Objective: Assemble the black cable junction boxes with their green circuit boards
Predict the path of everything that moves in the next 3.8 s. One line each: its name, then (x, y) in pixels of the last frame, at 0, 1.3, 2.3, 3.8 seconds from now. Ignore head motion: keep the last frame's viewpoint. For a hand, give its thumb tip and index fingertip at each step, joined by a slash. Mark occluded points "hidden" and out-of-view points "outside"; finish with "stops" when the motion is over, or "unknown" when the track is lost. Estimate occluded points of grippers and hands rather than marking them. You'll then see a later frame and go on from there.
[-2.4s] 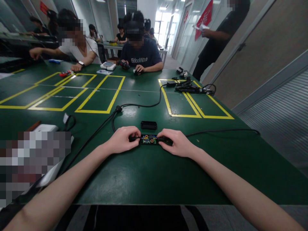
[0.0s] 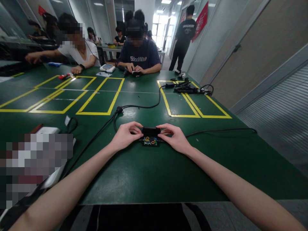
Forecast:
black junction box lid: (151, 132) (151, 140) stops
left hand: (143, 135)/(143, 130) (143, 146)/(145, 141) (150, 147)/(146, 144) (153, 148)/(146, 147)
right hand: (158, 135)/(155, 129) (158, 147)/(153, 139) (154, 147)/(151, 141) (160, 145)/(150, 139)

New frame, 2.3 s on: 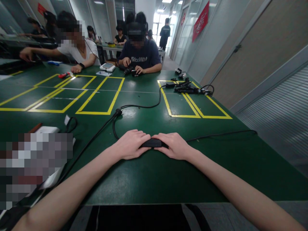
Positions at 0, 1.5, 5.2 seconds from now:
black junction box lid: (152, 142) (151, 142) (225, 117)
black junction box base: (152, 146) (152, 147) (218, 123)
right hand: (154, 148)/(151, 141) (160, 146)/(151, 139) (226, 120)/(230, 118)

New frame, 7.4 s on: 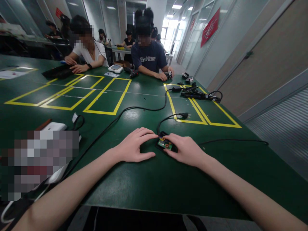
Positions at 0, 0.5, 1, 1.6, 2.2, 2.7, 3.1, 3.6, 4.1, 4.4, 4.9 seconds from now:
green circuit board with black power cable: (166, 144) (161, 145) (161, 143) (159, 143) (157, 143) (157, 142) (156, 141) stops
black junction box lid: hidden (153, 134) (156, 134) (152, 128) (156, 130) stops
black junction box base: hidden (158, 157) (157, 158) (157, 158) (155, 153) stops
left hand: (155, 154)/(159, 138) (154, 158)/(161, 137) (152, 153)/(159, 130) (152, 152)/(158, 128) (152, 147)/(159, 131) (148, 141)/(152, 139) (145, 140)/(149, 138) (146, 138)/(146, 138) (147, 144)/(145, 140) (148, 144)/(144, 140) (149, 158)/(149, 132)
right hand: (165, 148)/(162, 140) (162, 149)/(158, 140) (169, 146)/(170, 145) (167, 144)/(168, 146) (162, 153)/(160, 134) (162, 149)/(159, 137) (162, 148)/(160, 137) (162, 146)/(160, 137) (167, 141)/(166, 136) stops

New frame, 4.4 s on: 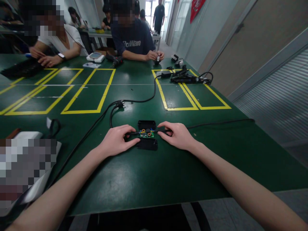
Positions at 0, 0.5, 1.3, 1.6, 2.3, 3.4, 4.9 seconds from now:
green circuit board with black power cable: (146, 134) (147, 132) (147, 131) (147, 130) (147, 138) (148, 140) (148, 140)
left hand: (139, 139)/(135, 135) (141, 154)/(139, 127) (143, 140)/(140, 124) (134, 131)/(137, 130) (133, 138)/(136, 138) (135, 141)/(138, 141) (137, 140)/(138, 144)
right hand: (158, 133)/(158, 130) (158, 132)/(157, 129) (158, 130)/(156, 127) (160, 129)/(158, 128) (160, 136)/(159, 137) (160, 138)/(160, 138) (159, 137)/(160, 141)

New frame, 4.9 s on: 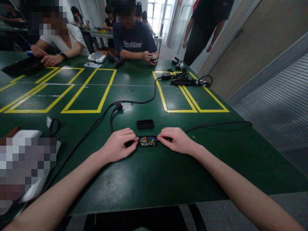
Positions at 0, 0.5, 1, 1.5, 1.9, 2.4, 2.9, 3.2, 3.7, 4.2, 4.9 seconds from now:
black junction box lid: (145, 124) (145, 124) (145, 124) (146, 124) (147, 127) (148, 128) (148, 129) (148, 130) (148, 132) (149, 136) (148, 137)
left hand: (137, 141)/(137, 145) (141, 147)/(137, 146) (142, 142)/(136, 141) (143, 140)/(139, 126) (141, 143)/(143, 132) (141, 143)/(142, 133) (140, 143)/(143, 133) (140, 143)/(143, 134) (140, 143)/(140, 132) (141, 143)/(145, 129) (143, 141)/(144, 136)
right hand: (158, 138)/(159, 142) (158, 139)/(160, 143) (156, 134)/(158, 138) (156, 131)/(148, 125) (156, 132)/(150, 130) (157, 130)/(155, 133) (157, 132)/(157, 127) (158, 132)/(156, 126) (159, 133)/(155, 130) (159, 142)/(151, 135) (152, 141)/(149, 137)

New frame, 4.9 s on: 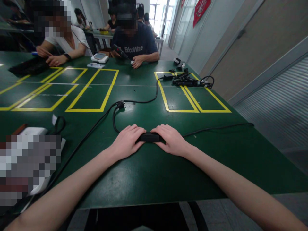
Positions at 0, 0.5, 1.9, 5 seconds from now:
black junction box lid: (150, 136) (151, 138) (150, 138) (223, 110)
black junction box base: (150, 141) (151, 142) (150, 144) (215, 116)
left hand: (144, 140)/(145, 136) (147, 142)/(144, 137) (149, 144)/(150, 131) (145, 143)/(150, 141)
right hand: (153, 140)/(150, 136) (152, 144)/(151, 137) (153, 144)/(150, 136) (225, 114)/(227, 112)

